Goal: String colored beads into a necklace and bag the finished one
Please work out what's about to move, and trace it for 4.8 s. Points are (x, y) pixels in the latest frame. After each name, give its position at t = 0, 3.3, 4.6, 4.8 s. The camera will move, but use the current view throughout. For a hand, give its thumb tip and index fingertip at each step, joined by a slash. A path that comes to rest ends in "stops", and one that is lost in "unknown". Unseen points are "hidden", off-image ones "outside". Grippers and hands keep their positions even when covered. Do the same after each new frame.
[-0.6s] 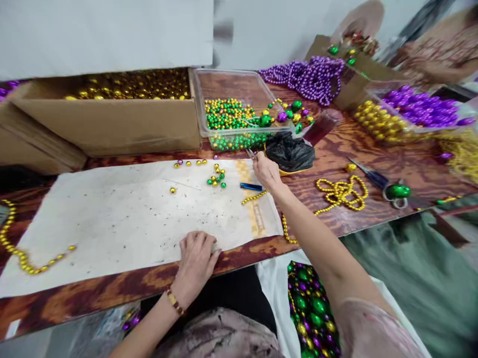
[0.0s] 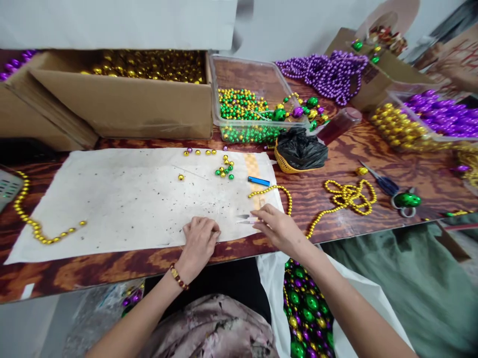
small thread snips: (246, 217) (256, 164) stops
thin white thread: hidden (195, 248) (198, 237) (200, 238)
left hand: (216, 231)/(218, 235) (139, 308)/(146, 305) (201, 178)/(202, 179) (202, 174)/(202, 177)
right hand: (255, 222)/(248, 214) (192, 189)/(190, 193) (212, 206)/(213, 209) (212, 205)/(213, 210)

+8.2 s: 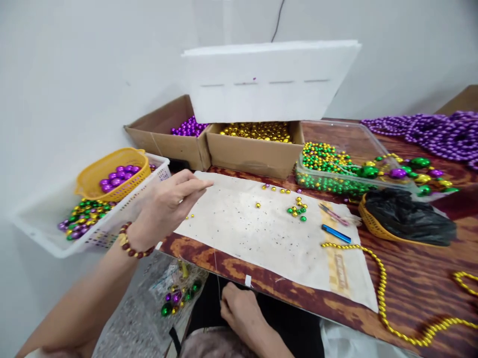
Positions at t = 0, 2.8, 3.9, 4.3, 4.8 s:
handful of large purple beads: hidden (176, 177) (248, 185) stops
handful of large gold beads: hidden hidden hidden (270, 136) (255, 146)
right hand: (226, 303)/(223, 306) (173, 176)/(180, 175) (265, 140)/(265, 137) (263, 140)/(264, 138) (246, 142)/(241, 135)

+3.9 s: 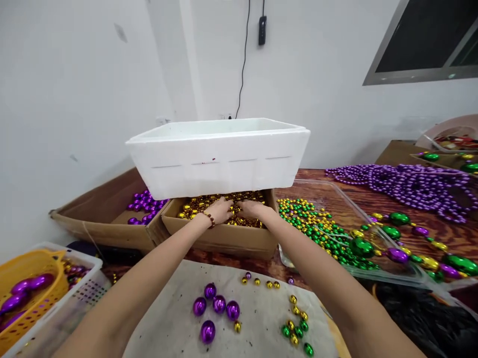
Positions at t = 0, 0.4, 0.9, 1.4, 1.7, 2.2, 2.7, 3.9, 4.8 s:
white foam box: (220, 159) (220, 159) (220, 159) (220, 159) (220, 159) (226, 158) (218, 127) (228, 130) (227, 128)
handful of large gold beads: hidden (243, 208) (217, 249) (180, 312) (189, 311) stops
handful of large green beads: hidden hidden hidden hidden hidden hidden (160, 167) (179, 166) (161, 170)
left hand: (230, 214)/(231, 209) (230, 218)/(233, 211) (194, 257)/(193, 250) (180, 316)/(177, 307) outside/(173, 345) outside outside/(198, 352) (196, 182)/(196, 168) (177, 187)/(174, 173)
right hand: (237, 214)/(238, 209) (236, 212)/(237, 208) (207, 238)/(201, 226) (179, 297)/(176, 293) (196, 235)/(193, 231) (220, 148)/(235, 133) (237, 182)/(243, 178) (241, 198)/(243, 193) (225, 173)/(230, 179)

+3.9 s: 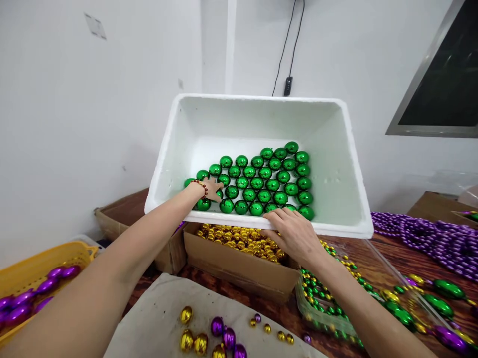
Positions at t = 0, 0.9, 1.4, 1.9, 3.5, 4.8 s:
white foam box: (259, 164) (257, 163) (265, 165) (259, 160) (247, 161) (251, 197)
handful of large green beads: (209, 187) (197, 189) (198, 189) (200, 186) (199, 174) (171, 321)
handful of large green beads: (254, 181) (254, 181) (233, 183) (232, 183) (240, 174) hidden
left hand: (221, 204)/(222, 190) (208, 207)/(205, 193) (208, 209)/(205, 197) (209, 200)/(205, 190) (207, 180)/(199, 171) (172, 337)/(177, 314)
right hand: (265, 227)/(267, 222) (252, 202)/(255, 207) (235, 197)/(225, 186) (235, 200)/(228, 188) (232, 183)/(233, 169) unknown

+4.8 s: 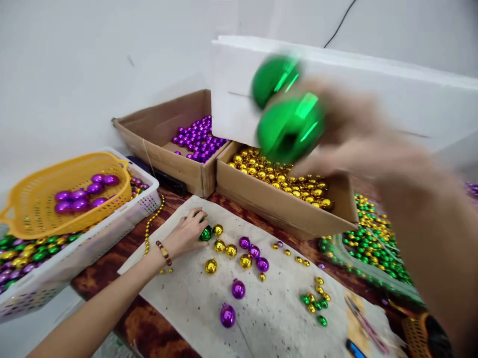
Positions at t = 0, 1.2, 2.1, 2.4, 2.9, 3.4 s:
long beading needle: (258, 320) (258, 320) outside outside outside outside
left hand: (206, 241)/(209, 227) (214, 243)/(206, 211) (214, 274)/(210, 245) (228, 333)/(238, 311) (236, 299)/(238, 277) (275, 299)/(283, 285)

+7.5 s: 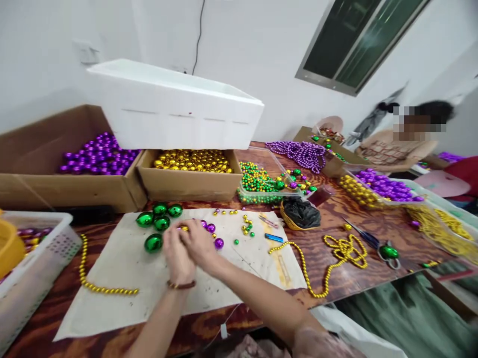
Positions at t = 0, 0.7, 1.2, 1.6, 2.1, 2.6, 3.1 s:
handful of small mixed-color beads: (184, 230) (235, 217) (242, 218) (250, 211) stops
left hand: (176, 229)/(179, 224) (227, 212)/(229, 210) (225, 207)/(232, 208) (244, 187)/(247, 188) (263, 172)/(263, 179) (258, 173)/(258, 177) (253, 199)/(251, 206)
right hand: (179, 229)/(176, 225) (229, 217)/(227, 218) (244, 211)/(240, 214) (252, 180)/(251, 184) (242, 192)/(242, 192) (242, 197)/(240, 195) (242, 195)/(238, 196)

